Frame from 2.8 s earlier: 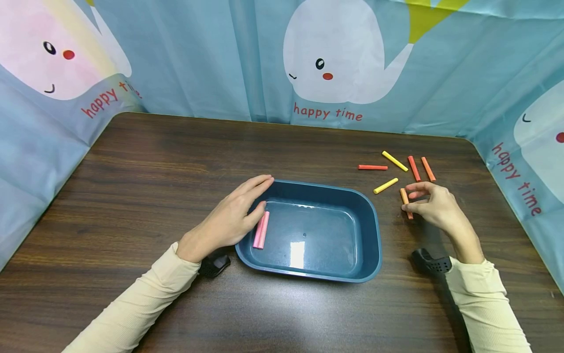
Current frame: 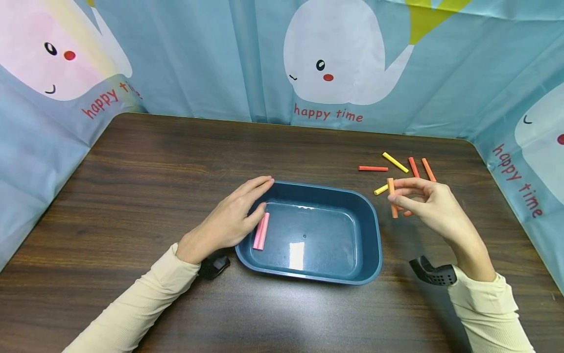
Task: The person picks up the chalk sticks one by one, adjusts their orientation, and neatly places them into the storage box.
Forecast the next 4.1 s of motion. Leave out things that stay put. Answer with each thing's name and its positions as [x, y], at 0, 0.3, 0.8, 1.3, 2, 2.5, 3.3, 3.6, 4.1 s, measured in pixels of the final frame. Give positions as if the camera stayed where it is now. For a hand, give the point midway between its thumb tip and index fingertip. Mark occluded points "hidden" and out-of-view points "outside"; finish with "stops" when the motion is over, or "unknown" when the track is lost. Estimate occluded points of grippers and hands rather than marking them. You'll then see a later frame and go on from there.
light orange chalk stick: [393, 198] [388, 197] [379, 195] [360, 196] [341, 193] [322, 197] [300, 208] [294, 212] [288, 216]
right hand: [387, 192] [382, 190] [372, 190] [354, 189] [334, 186] [314, 191] [291, 202] [284, 206] [278, 211]

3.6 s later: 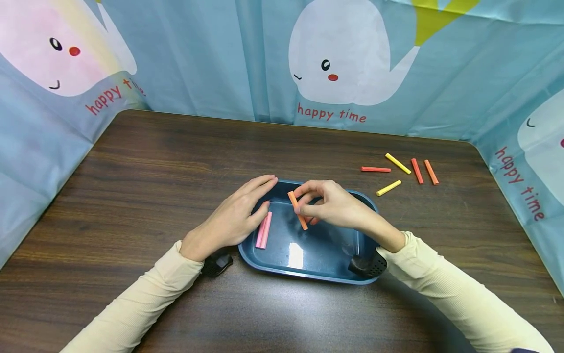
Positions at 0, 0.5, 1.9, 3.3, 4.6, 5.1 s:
light orange chalk stick: [298, 211] [292, 215] [278, 229] [272, 231] stops
right hand: [288, 205] [282, 210] [272, 223] [296, 200] [344, 172] [362, 172]

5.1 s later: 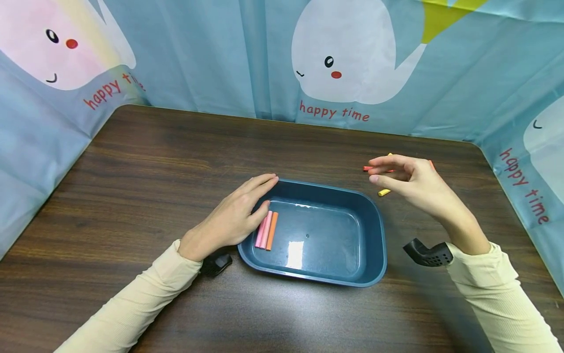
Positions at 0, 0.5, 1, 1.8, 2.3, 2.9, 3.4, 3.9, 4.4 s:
right hand: [365, 173] [378, 178] [392, 176] [413, 169] [422, 167] [429, 167] [430, 169] [433, 172] [432, 173]

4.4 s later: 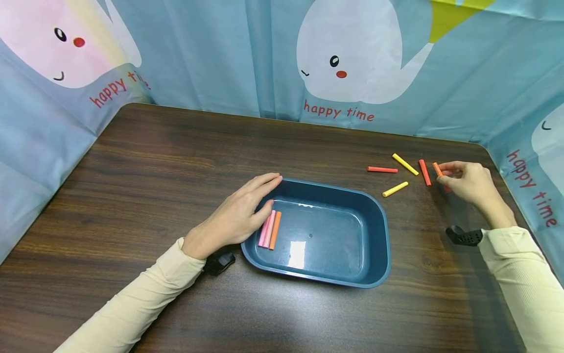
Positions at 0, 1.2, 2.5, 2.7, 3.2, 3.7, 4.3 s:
dark orange chalk stick: [441, 176] [431, 179] [394, 189] [384, 192] [363, 194] [344, 196] [320, 202]
right hand: [438, 174] [426, 173] [389, 184] [379, 184] [356, 185] [336, 187] [312, 194]

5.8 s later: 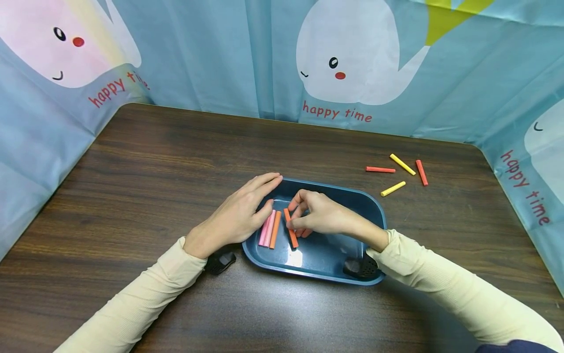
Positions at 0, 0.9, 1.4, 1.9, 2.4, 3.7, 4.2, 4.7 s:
dark orange chalk stick: [291, 227] [280, 232] stops
right hand: [283, 220] [281, 219] [289, 212] [306, 202] [322, 198] [390, 180] [389, 184] [387, 190]

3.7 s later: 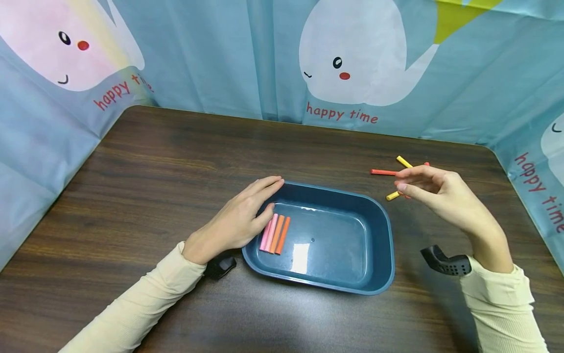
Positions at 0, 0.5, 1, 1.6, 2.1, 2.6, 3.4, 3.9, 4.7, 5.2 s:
yellow chalk stick: [396, 194] [396, 194] [396, 194] [401, 194] [401, 198] [400, 194] [398, 194] [393, 194] [379, 196] [360, 201]
right hand: [395, 184] [395, 188] [393, 194] [391, 197] [390, 199] [390, 193] [388, 190] [385, 188] [373, 186] [353, 190]

